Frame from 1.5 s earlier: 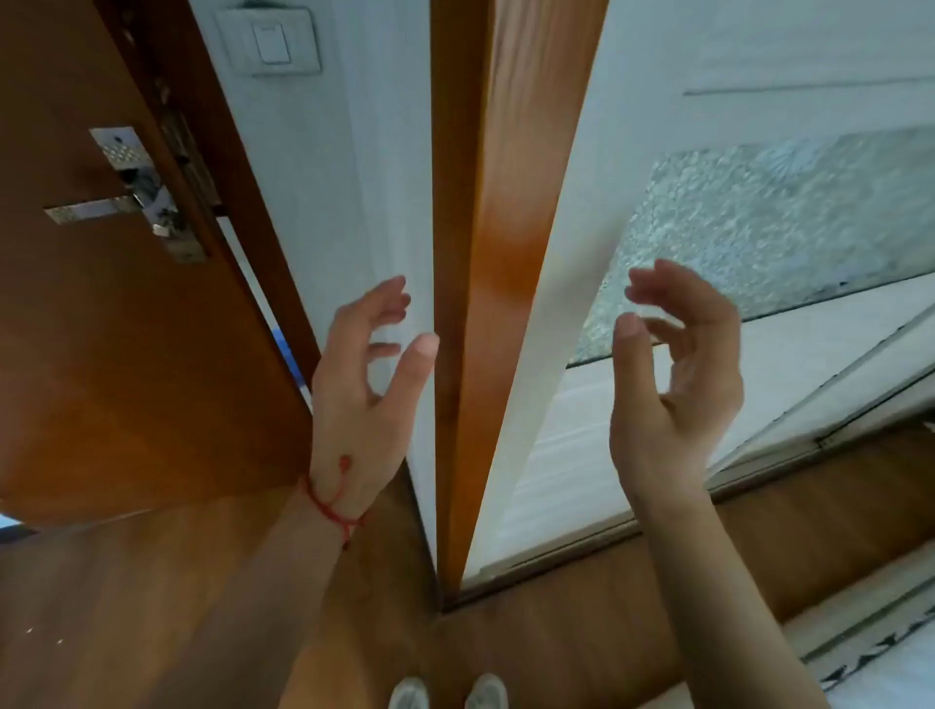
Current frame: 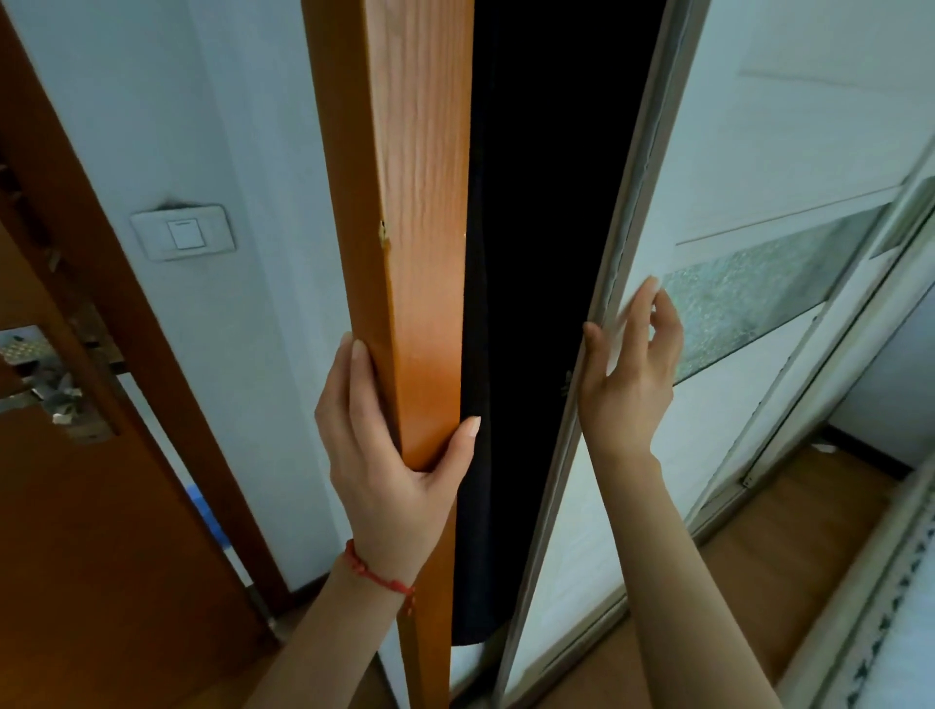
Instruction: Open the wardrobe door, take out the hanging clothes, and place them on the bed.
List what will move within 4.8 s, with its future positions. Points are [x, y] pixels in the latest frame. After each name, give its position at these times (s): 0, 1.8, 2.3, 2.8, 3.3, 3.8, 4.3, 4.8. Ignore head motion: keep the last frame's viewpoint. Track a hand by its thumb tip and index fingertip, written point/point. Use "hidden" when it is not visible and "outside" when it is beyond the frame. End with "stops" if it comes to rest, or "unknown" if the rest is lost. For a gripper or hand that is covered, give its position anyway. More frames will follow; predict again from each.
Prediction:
white sliding wardrobe door: [738, 307] [930, 175] outside stops
mauve T-shirt on blue hanger: hidden [855, 143] [855, 143] [788, 169] [765, 175] [812, 163] [799, 250] [790, 255]
left hand: [471, 406]/[363, 343] [800, 292]/[791, 280] [817, 112]/[818, 93] [778, 46]/[752, 48] [746, 29]/[727, 35] [773, 35]/[770, 57] [725, 163]/[742, 178] [706, 197]/[723, 209]
right hand: [595, 317]/[650, 282] [807, 251]/[842, 219] [822, 247]/[855, 218] [812, 251]/[850, 221] [812, 251]/[850, 222] [815, 249]/[851, 220] [846, 215]/[861, 196] [718, 9]/[694, 41]

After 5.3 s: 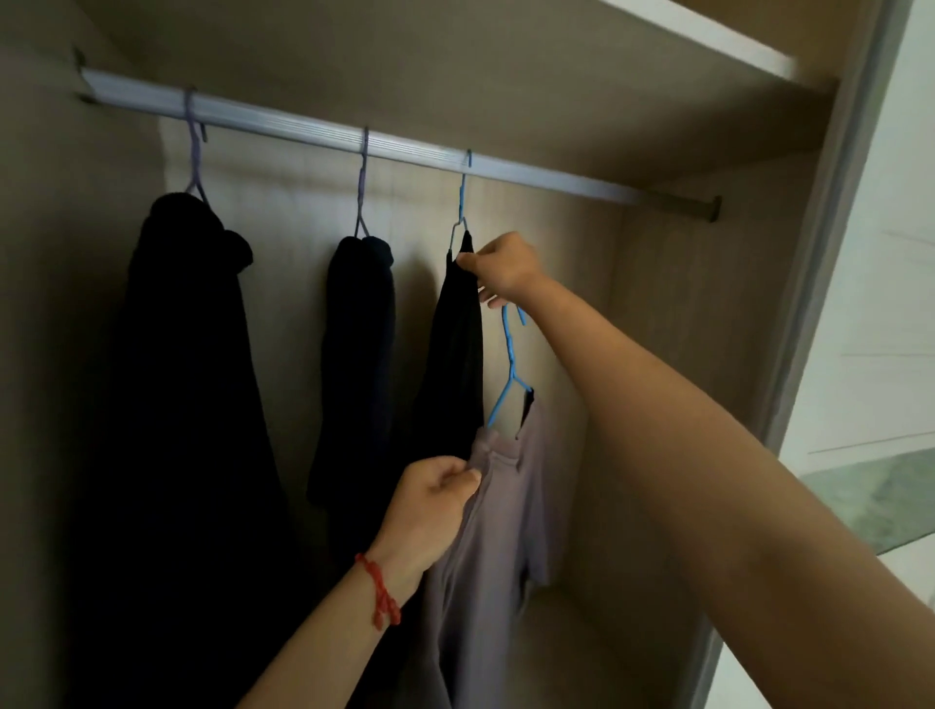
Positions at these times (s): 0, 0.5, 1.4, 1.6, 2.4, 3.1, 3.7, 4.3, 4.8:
mauve T-shirt on blue hanger: [482, 570] [417, 566] [439, 525] [440, 511] [479, 594] outside outside hidden hidden
black lettered top on blue hanger: [450, 373] [441, 355] [452, 336] [453, 331] [489, 448] [558, 538] outside hidden hidden
left hand: [472, 463]/[478, 485] [418, 465]/[422, 490] [431, 457]/[442, 480] [430, 452]/[440, 477] [465, 570]/[458, 595] [402, 699]/outside outside unknown
right hand: [461, 257]/[471, 280] [470, 254]/[475, 264] [496, 223]/[497, 243] [496, 219]/[497, 231] [561, 341]/[565, 356] [603, 507]/[603, 534] outside unknown

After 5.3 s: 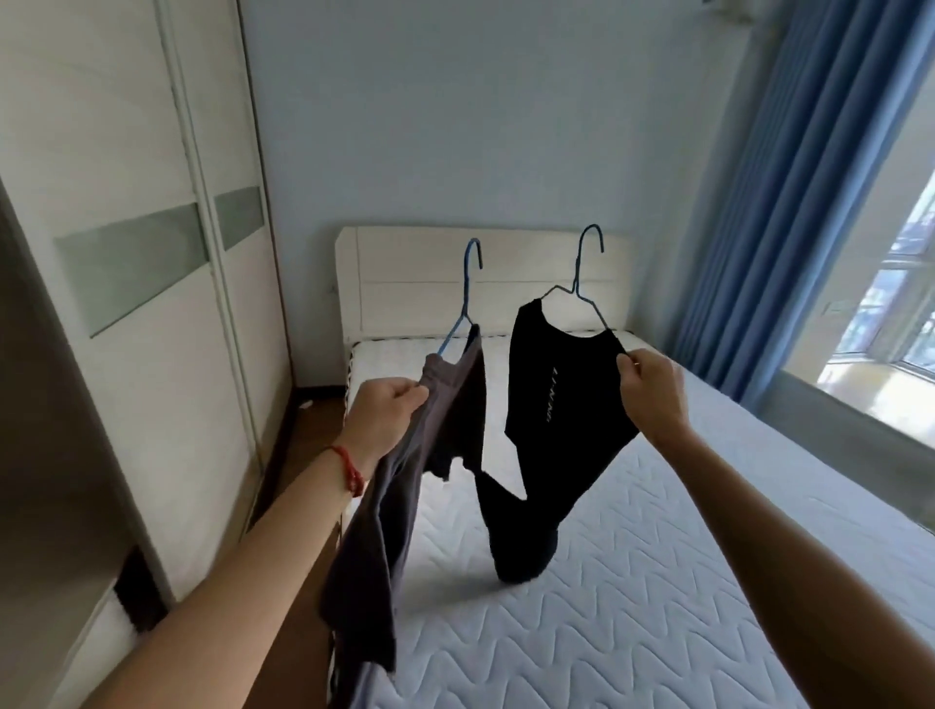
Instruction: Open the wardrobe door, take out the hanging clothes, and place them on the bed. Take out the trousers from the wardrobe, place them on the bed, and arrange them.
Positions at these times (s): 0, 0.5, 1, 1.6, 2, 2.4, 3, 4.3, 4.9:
mauve T-shirt on blue hanger: [397, 504] [507, 504] [450, 696] [483, 602] stops
black lettered top on blue hanger: [558, 424] [624, 556] [505, 609] [513, 633] stops
left hand: [425, 389]/[431, 405] [487, 426]/[500, 439] [464, 582]/[470, 597] outside outside outside outside unknown
right hand: [624, 356]/[618, 379] [674, 378]/[663, 389] [544, 527]/[536, 538] outside outside [87, 612]/[90, 605] outside outside outside

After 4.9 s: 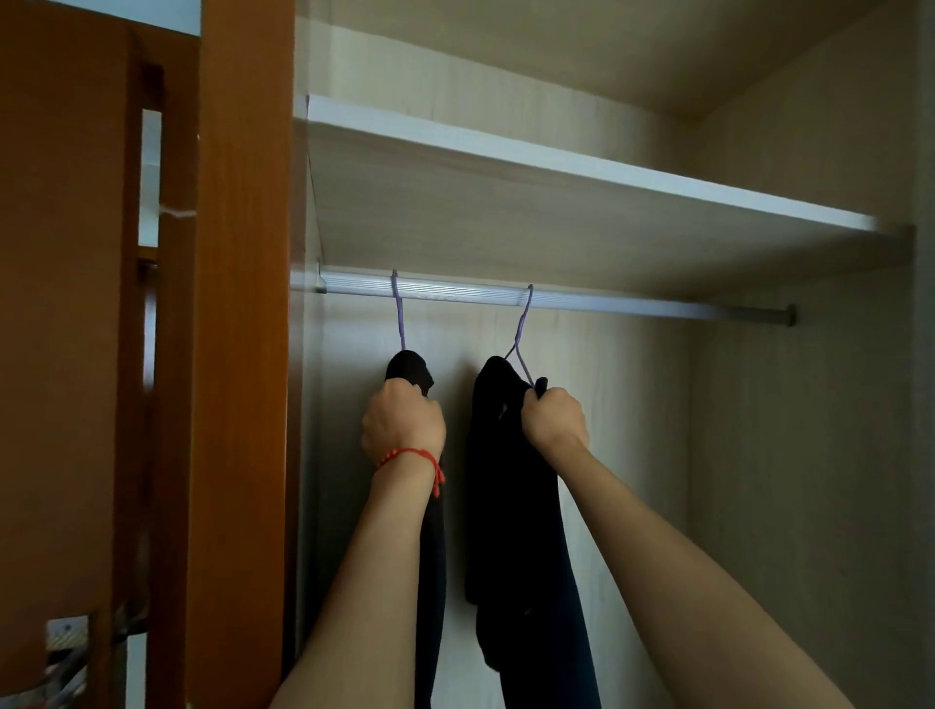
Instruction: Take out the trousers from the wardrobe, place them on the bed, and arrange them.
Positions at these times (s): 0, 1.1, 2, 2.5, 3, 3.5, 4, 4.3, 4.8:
navy shirt on purple hanger: [523, 541] outside hidden hidden hidden hidden hidden hidden hidden
black trousers on purple hanger: [427, 548] [521, 660] outside hidden hidden hidden hidden hidden hidden
left hand: [414, 387]/[416, 397] [489, 507]/[492, 554] outside unknown
right hand: [537, 388]/[538, 406] [745, 546]/[752, 599] unknown

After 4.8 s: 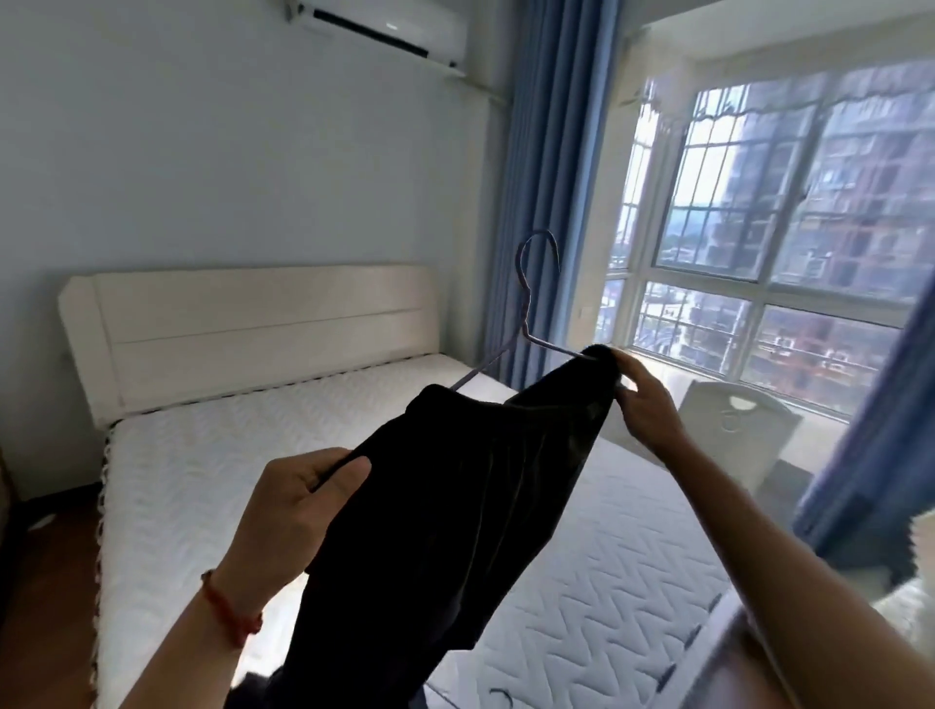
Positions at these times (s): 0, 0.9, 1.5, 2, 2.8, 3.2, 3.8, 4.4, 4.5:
black trousers on purple hanger: [431, 534] outside [870, 518] [761, 443] [676, 399] [644, 423] [617, 472] [614, 481] [617, 482]
left hand: [386, 452]/[377, 482] outside [780, 406]/[773, 407] [695, 368]/[689, 371] [624, 347]/[620, 352] [590, 383]/[588, 388] [592, 493]/[577, 489] [635, 531]/[607, 534] [638, 534]/[610, 537]
right hand: [610, 382]/[604, 353] outside outside [837, 353]/[835, 347] [684, 332]/[679, 330] [650, 370]/[647, 368] [643, 471]/[641, 472] [642, 497]/[643, 501] [639, 505]/[646, 508]

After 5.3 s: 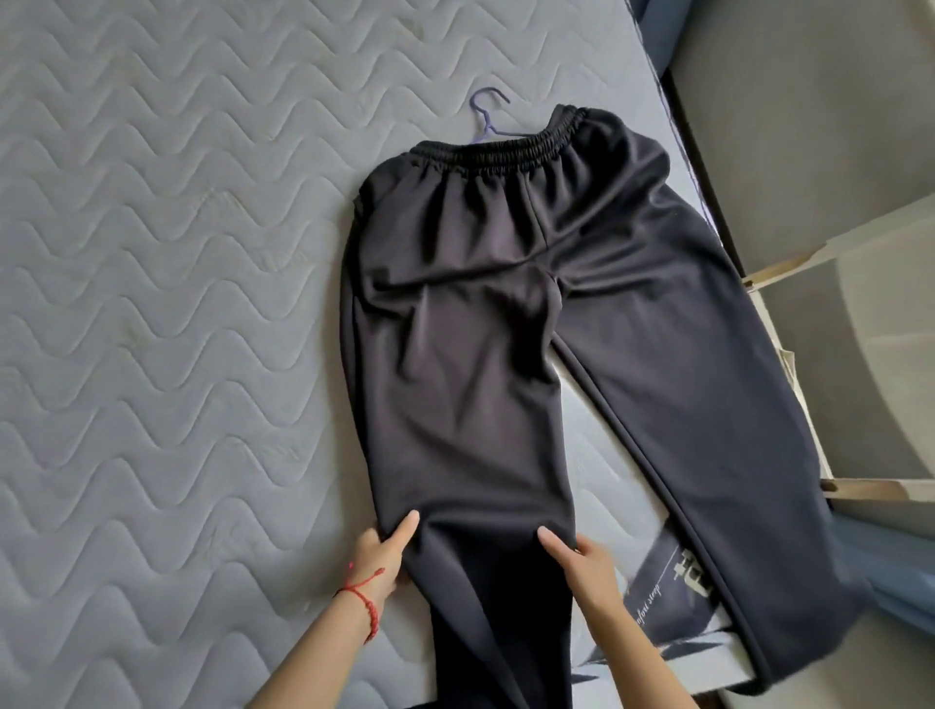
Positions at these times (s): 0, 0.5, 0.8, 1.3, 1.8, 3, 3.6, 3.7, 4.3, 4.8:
black trousers on purple hanger: [533, 344] [541, 359] [549, 374] [556, 388] [557, 377] [530, 360] [529, 319] [528, 316] [528, 301] [535, 301]
left hand: [422, 514]/[416, 523] [405, 564]/[414, 569] [454, 648]/[455, 669] [431, 632]/[426, 647] [451, 674]/[422, 625] [439, 345]/[431, 313] [432, 148]/[429, 145] [443, 153]/[440, 154] [464, 103]/[457, 103] [466, 213]/[458, 182]
right hand: [534, 528]/[536, 544] [567, 614]/[578, 648] [560, 704]/outside outside [719, 669]/[720, 649] [597, 382]/[607, 361] [570, 341]/[592, 312] stops

